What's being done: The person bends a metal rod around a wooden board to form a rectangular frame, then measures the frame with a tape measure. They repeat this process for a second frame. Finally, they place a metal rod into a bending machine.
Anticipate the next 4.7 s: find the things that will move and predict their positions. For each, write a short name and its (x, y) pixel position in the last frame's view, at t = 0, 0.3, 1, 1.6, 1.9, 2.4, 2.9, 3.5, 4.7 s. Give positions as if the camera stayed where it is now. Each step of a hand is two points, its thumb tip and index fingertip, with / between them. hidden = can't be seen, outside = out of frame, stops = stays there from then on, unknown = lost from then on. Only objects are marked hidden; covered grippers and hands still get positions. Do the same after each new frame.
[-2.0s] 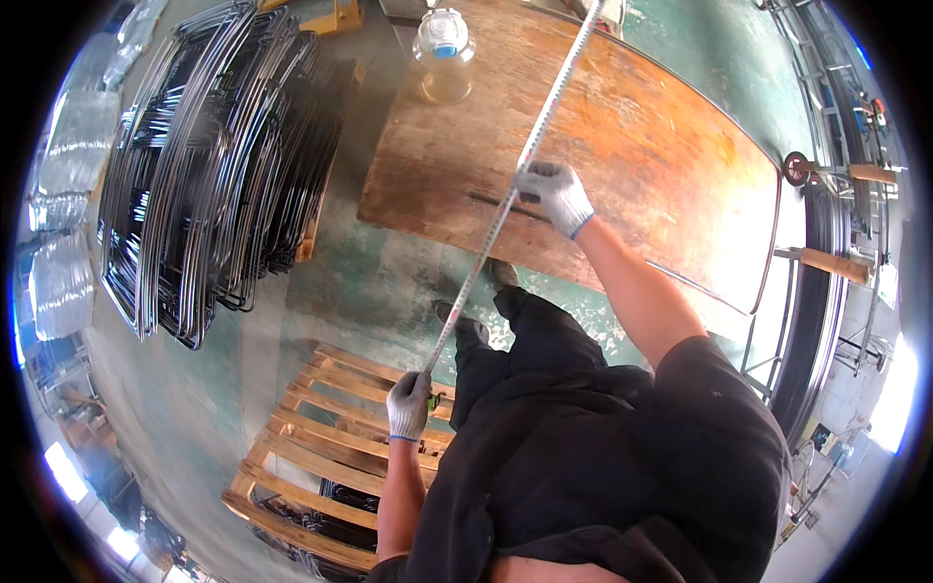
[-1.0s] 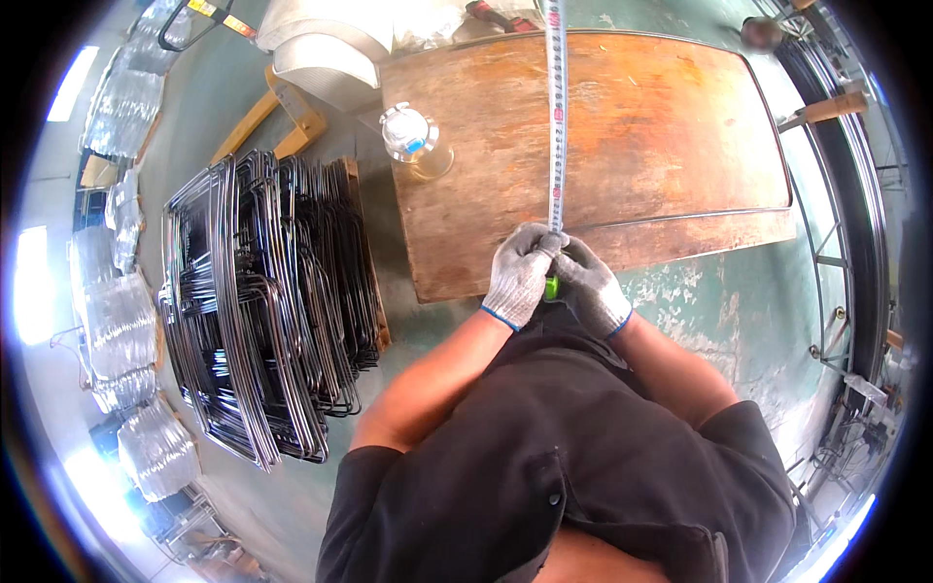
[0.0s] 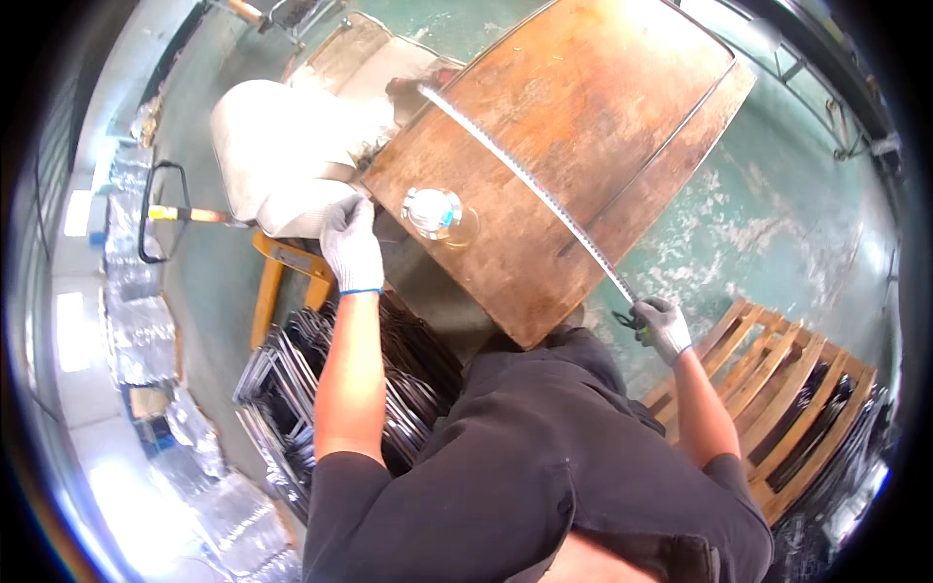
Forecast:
green and black tape measure: (641, 331) (619, 326) (581, 316) (580, 306) (579, 306) (588, 302) (591, 307) (588, 303) (582, 300)
left hand: (365, 202)/(363, 200) (371, 192)/(371, 189) (408, 141)/(407, 141) (404, 141)/(406, 140) (407, 138)/(410, 138) (411, 134)/(405, 137) (406, 132)/(398, 139) (403, 127)/(394, 133) (407, 131)/(402, 136)
right hand: (640, 303)/(635, 313) (618, 307)/(615, 315) (581, 305)/(580, 316) (582, 299)/(582, 310) (583, 302)/(584, 312) (588, 293)/(588, 307) (582, 284)/(587, 301) (580, 283)/(582, 304) (577, 283)/(580, 299)

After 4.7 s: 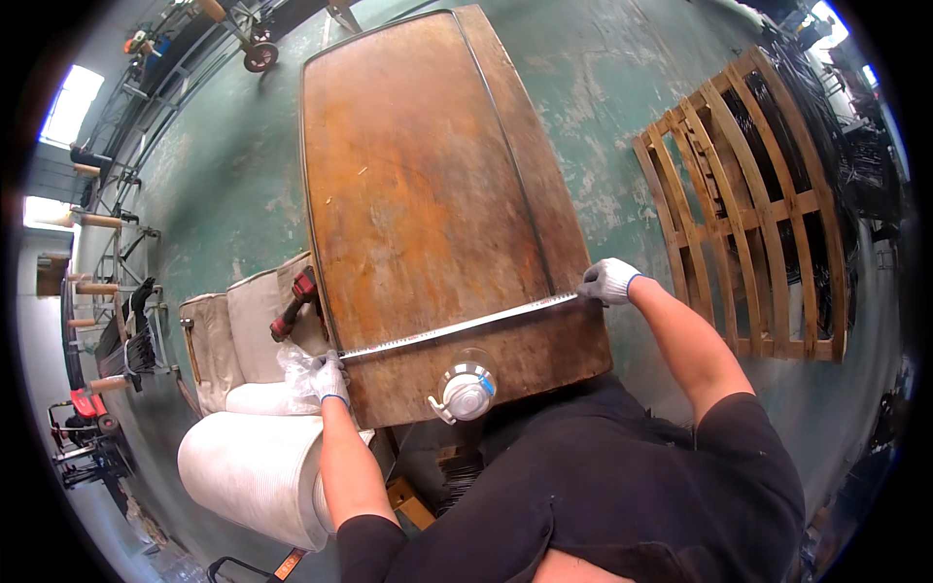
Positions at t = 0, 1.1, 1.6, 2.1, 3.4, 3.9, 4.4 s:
green and black tape measure: (593, 294) (699, 264) (645, 164) (569, 83) (522, 34) (506, 4) (486, 27)
U-shaped dark metal rod frame: (376, 28) (376, 28) (376, 28) (376, 28) (376, 17) outside (370, 13)
left hand: (331, 350)/(333, 358) (622, 268)/(620, 268) (627, 166)/(639, 154) (549, 68)/(556, 73) (513, 44)/(513, 43) (501, 11)/(501, 12) (474, 36)/(476, 41)
right hand: (579, 291)/(592, 295) (689, 239)/(678, 239) (649, 165)/(635, 132) (616, 21)/(610, 16) (460, 8)/(456, 9) outside (268, 5)/(276, 11)

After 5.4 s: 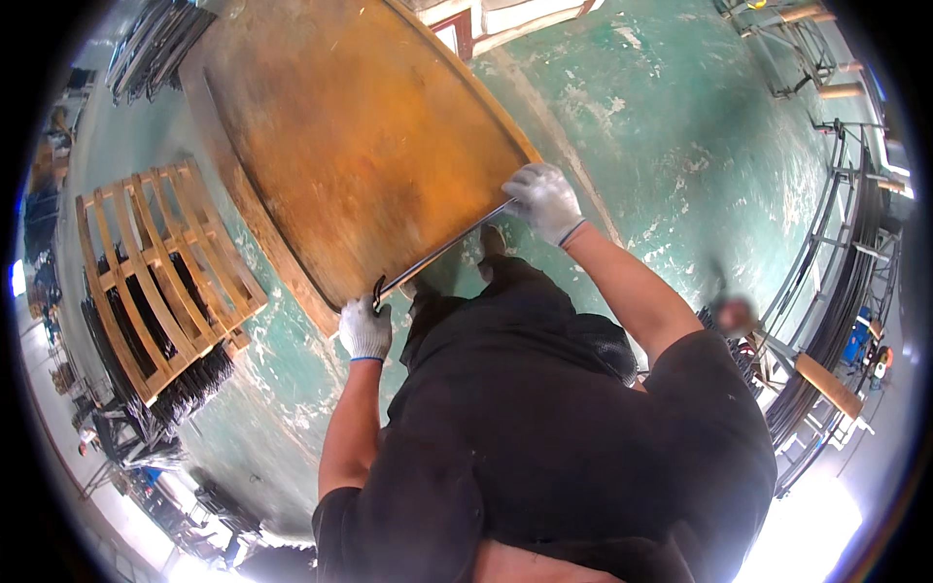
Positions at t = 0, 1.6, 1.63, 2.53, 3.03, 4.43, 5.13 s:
green and black tape measure: (375, 308) (374, 302) (373, 300) hidden hidden (325, 386) (327, 345)
left hand: (386, 308)/(373, 303) (378, 302)/(372, 299) (378, 302)/(372, 298) (377, 307)/(371, 301) (373, 305)/(369, 306) (334, 382)/(334, 382) (339, 342)/(337, 342)
right hand: (514, 204)/(510, 188) (520, 205)/(515, 198) (520, 205)/(515, 198) (521, 209)/(524, 201) (519, 210)/(517, 201) (401, 289)/(404, 283) (506, 197)/(509, 215)

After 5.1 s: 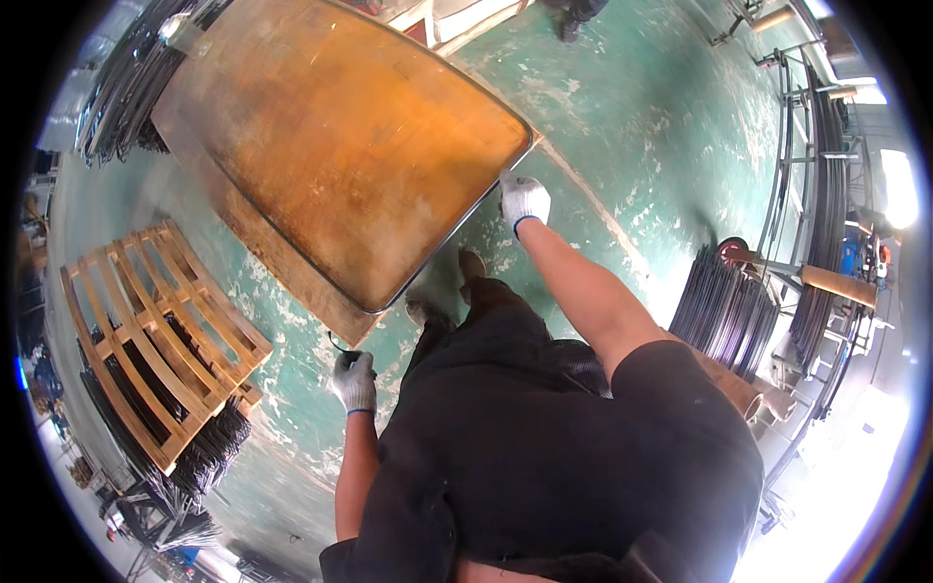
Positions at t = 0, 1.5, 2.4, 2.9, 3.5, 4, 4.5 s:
green and black tape measure: (353, 360) (325, 340) (196, 309) (172, 272) (156, 244) (157, 213) (148, 198)
left hand: (365, 353)/(362, 355) (301, 315)/(333, 316) (212, 316)/(204, 281) (184, 278)/(189, 249) (163, 234)/(176, 220) (161, 195)/(176, 202) (169, 202)/(174, 201)
right hand: (502, 172)/(508, 191) (326, 359)/(323, 330) (192, 300)/(204, 304) (175, 260)/(181, 271) (169, 238)/(174, 234) (153, 207)/(163, 202) (211, 115)/(214, 126)

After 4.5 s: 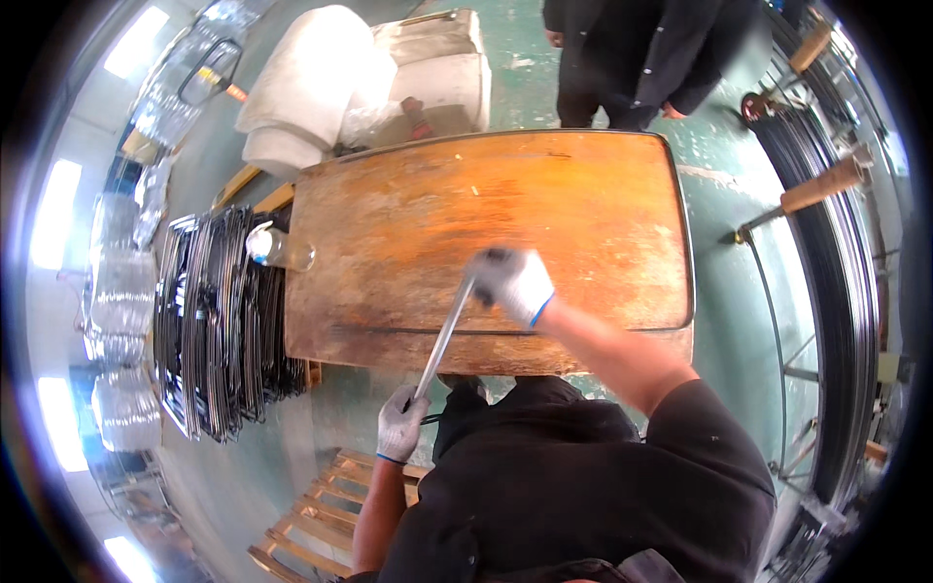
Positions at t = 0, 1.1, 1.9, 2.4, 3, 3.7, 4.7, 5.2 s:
green and black tape measure: (411, 408) (356, 463) (351, 453) (346, 451) (345, 447) stops
left hand: (422, 404)/(423, 401) (367, 445)/(374, 451) (365, 438)/(373, 445) (361, 437)/(368, 444) stops
right hand: (471, 266)/(475, 277) (354, 253)/(365, 260) (351, 251)/(367, 259) (348, 251)/(362, 260) (351, 246)/(366, 254) (350, 249)/(363, 255) stops

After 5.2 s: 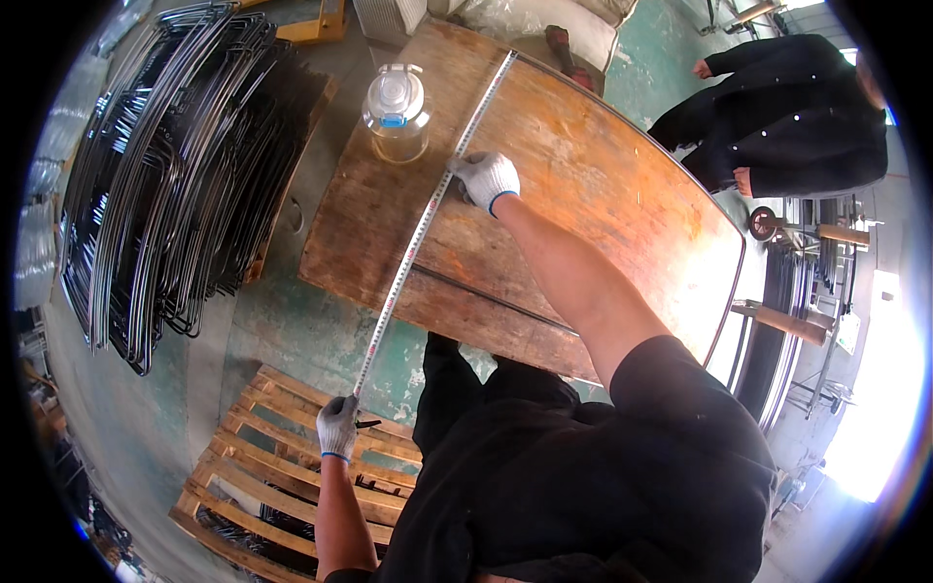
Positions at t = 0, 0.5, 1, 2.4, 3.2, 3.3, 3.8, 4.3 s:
green and black tape measure: (354, 420) (353, 418) (353, 417) (429, 420) (525, 390) (537, 387) (600, 428) (613, 412)
left hand: (352, 397)/(356, 407) (352, 396)/(357, 408) (353, 394)/(357, 404) (407, 381)/(405, 392) (540, 369)/(533, 376) (555, 362)/(545, 370) (610, 403)/(602, 409) (612, 388)/(608, 398)
right hand: (450, 161)/(460, 182) (453, 156)/(464, 176) (452, 155)/(462, 176) (553, 243)/(542, 253) (686, 386)/(684, 384) (694, 388)/(689, 387) (710, 356)/(706, 355) (746, 274)/(742, 272)

